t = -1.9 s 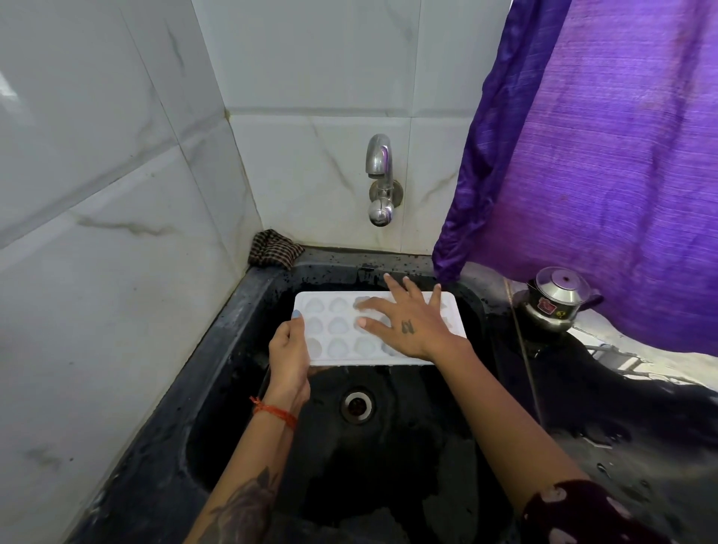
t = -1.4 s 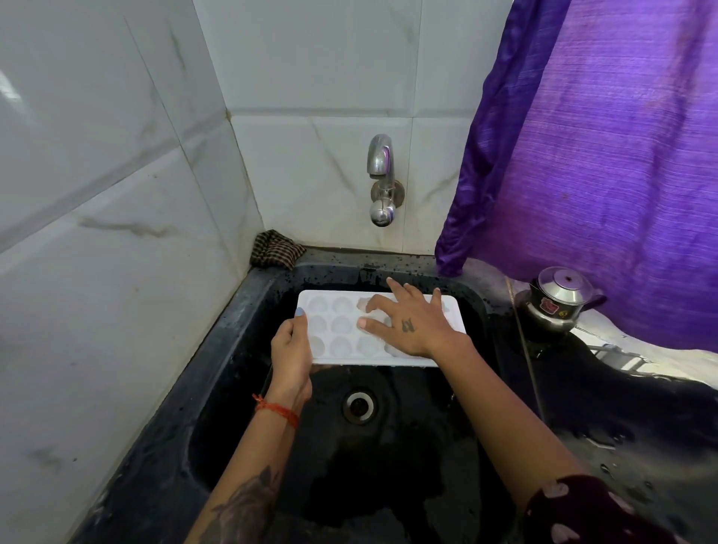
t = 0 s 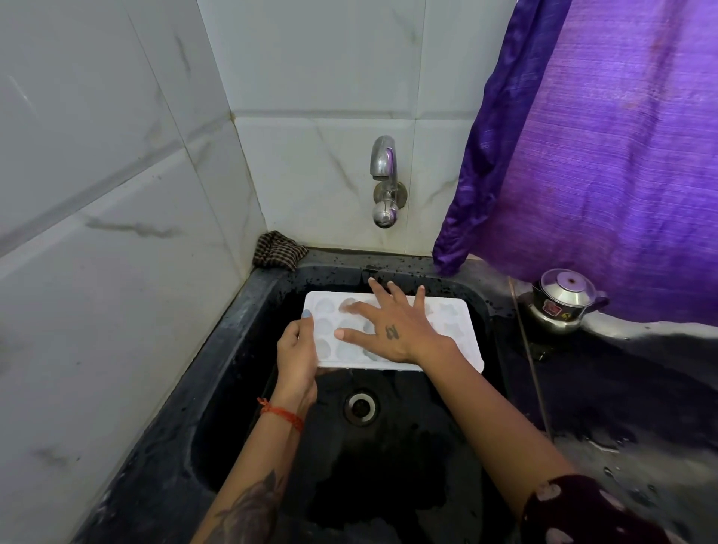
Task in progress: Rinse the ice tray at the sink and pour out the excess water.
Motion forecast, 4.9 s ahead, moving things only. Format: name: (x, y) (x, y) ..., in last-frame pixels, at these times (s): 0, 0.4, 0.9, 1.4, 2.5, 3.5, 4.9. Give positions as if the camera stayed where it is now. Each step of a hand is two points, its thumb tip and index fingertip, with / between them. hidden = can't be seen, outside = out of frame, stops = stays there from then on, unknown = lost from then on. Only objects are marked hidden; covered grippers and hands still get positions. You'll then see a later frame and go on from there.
white plastic ice cube tray: (390, 331) (391, 334) (393, 335) (393, 333) (394, 338) (368, 329) (369, 329)
left hand: (307, 309)/(321, 323) (309, 311)/(323, 326) (310, 311)/(325, 328) (310, 312)/(325, 326) (314, 321)/(328, 329) (287, 315)/(302, 331) (286, 315)/(302, 331)
right hand: (338, 330)/(342, 307) (342, 325)/(350, 314) (339, 324)/(342, 313) (330, 326)/(332, 301) (317, 326)/(321, 313) (412, 332)/(419, 320) (399, 337)/(401, 326)

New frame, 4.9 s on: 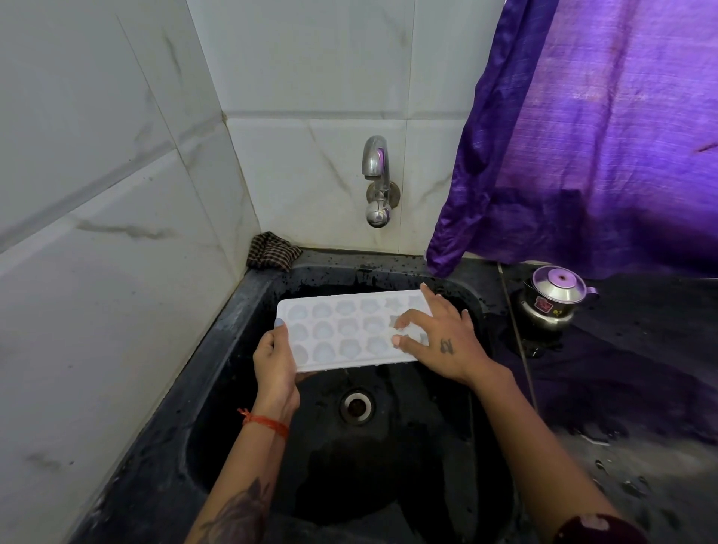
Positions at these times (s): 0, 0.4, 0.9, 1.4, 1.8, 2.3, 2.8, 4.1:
white plastic ice cube tray: (363, 329) (363, 330) (364, 330) (369, 333) (369, 333) (369, 333) (369, 332) (375, 337)
left hand: (280, 316)/(297, 331) (280, 317)/(296, 335) (282, 316)/(296, 335) (287, 319)/(302, 334) (286, 319)/(302, 333) (285, 318)/(301, 332) (289, 320)/(304, 335) (297, 321)/(311, 336)
right hand: (393, 336)/(395, 324) (391, 338)/(388, 330) (392, 337)/(388, 327) (375, 336)/(373, 327) (373, 341)/(373, 334) (373, 342)/(369, 333) (368, 337)/(365, 308) (356, 345)/(361, 341)

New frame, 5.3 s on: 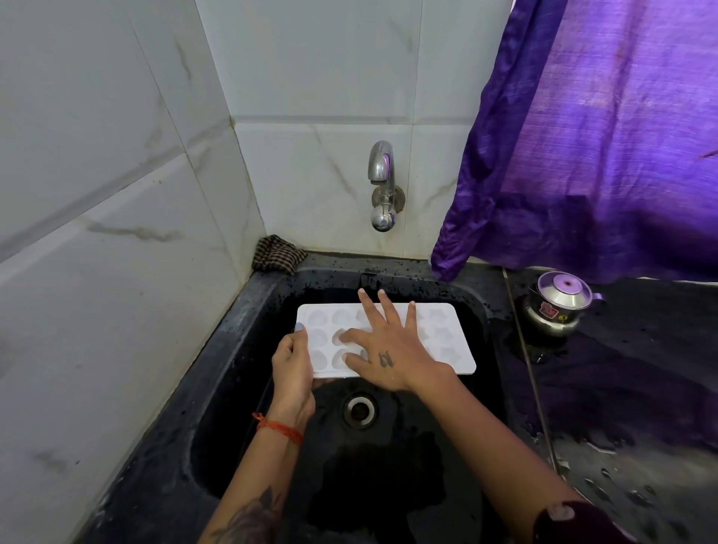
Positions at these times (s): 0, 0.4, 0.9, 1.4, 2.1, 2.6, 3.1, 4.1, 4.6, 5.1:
white plastic ice cube tray: (381, 339) (384, 340) (386, 337) (389, 338) (382, 337) (363, 328) stops
left hand: (302, 323)/(316, 335) (303, 322)/(318, 334) (306, 320)/(323, 334) (309, 321)/(324, 334) (303, 320)/(316, 335) (285, 317)/(298, 332) (279, 320)/(293, 333) stops
right hand: (343, 352)/(335, 337) (343, 352)/(342, 341) (325, 345)/(317, 332) (329, 348)/(323, 337) (335, 348)/(328, 329) (398, 339)/(415, 332) (409, 343)/(413, 335) (407, 339)/(417, 331) (394, 345)/(393, 349) (392, 347)/(392, 351)

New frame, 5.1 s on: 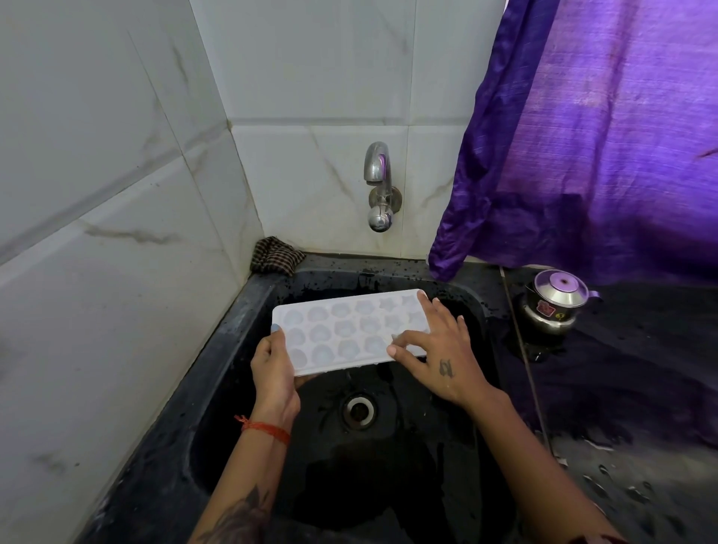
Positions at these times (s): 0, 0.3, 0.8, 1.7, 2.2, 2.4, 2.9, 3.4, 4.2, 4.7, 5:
white plastic ice cube tray: (359, 330) (361, 329) (362, 330) (365, 333) (366, 329) (367, 333) (366, 332) (368, 331) (371, 334) (376, 337) (378, 337)
left hand: (280, 323)/(293, 335) (281, 322)/(295, 334) (282, 319)/(296, 331) (284, 324)/(299, 336) (285, 319)/(300, 332) (286, 320)/(302, 334) (287, 319)/(302, 334) (289, 319)/(303, 335) (291, 320)/(305, 335) (296, 321)/(311, 334) (299, 322)/(312, 333)
right hand: (389, 346)/(390, 350) (391, 346)/(400, 344) (373, 346)/(366, 345) (375, 352)/(379, 360) (372, 348)/(367, 344) (364, 350)/(365, 348) (359, 352)/(354, 349) (361, 354)/(357, 354) (361, 359)/(358, 357) (334, 354)/(330, 350) (330, 362)/(328, 365)

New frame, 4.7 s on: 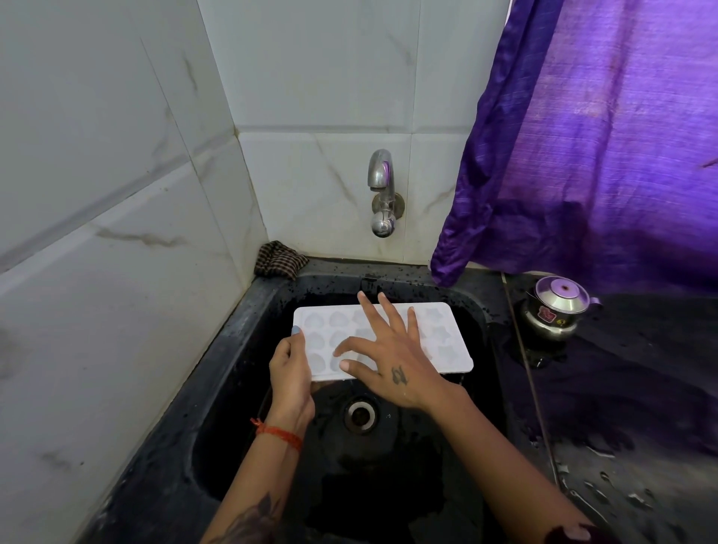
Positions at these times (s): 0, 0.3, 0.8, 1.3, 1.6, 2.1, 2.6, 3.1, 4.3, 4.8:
white plastic ice cube tray: (378, 340) (380, 340) (380, 338) (384, 339) (384, 338) (388, 336) (389, 336) (386, 337) (391, 338) (397, 335)
left hand: (299, 324)/(314, 336) (302, 324)/(315, 335) (299, 322)/(314, 336) (302, 322)/(316, 334) (303, 321)/(317, 331) (312, 324)/(322, 332) (312, 321)/(325, 329) (310, 321)/(323, 330) (324, 372)/(333, 374) (326, 383)/(335, 379)
right hand: (337, 357)/(332, 353) (333, 364)/(330, 367) (333, 364)/(329, 361) (338, 364)/(345, 368) (338, 363)/(338, 356) (314, 363)/(308, 359) (318, 362)/(317, 361) (325, 363)/(321, 362) (441, 313)/(447, 311) (439, 305)/(448, 303)

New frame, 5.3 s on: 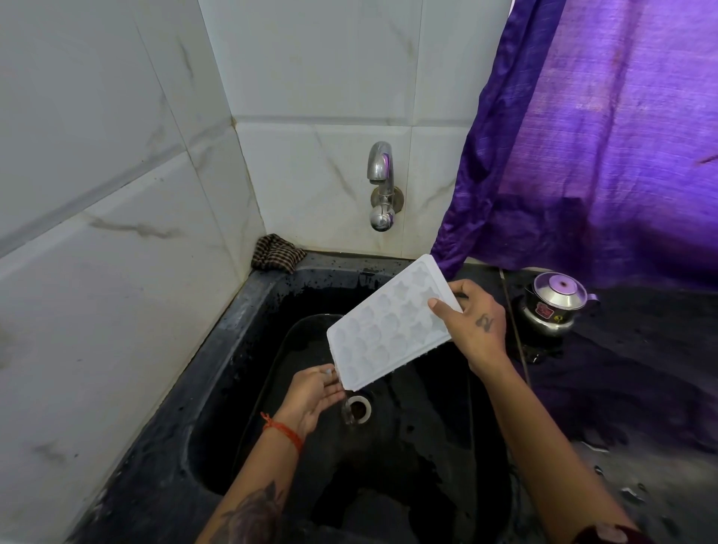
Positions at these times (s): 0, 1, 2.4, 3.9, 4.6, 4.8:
white plastic ice cube tray: (392, 323) (387, 317) (374, 315) (374, 320) (369, 325) (366, 328)
left hand: (330, 375)/(338, 368) (334, 361)/(332, 352) (334, 355)/(325, 346) (338, 353)/(327, 326) (338, 363)/(334, 334) (337, 363)/(327, 339)
right hand: (431, 297)/(439, 292) (420, 298)/(425, 287) (404, 300)/(401, 293) (391, 306)/(388, 293) (387, 311)/(378, 301) (386, 316)/(379, 304)

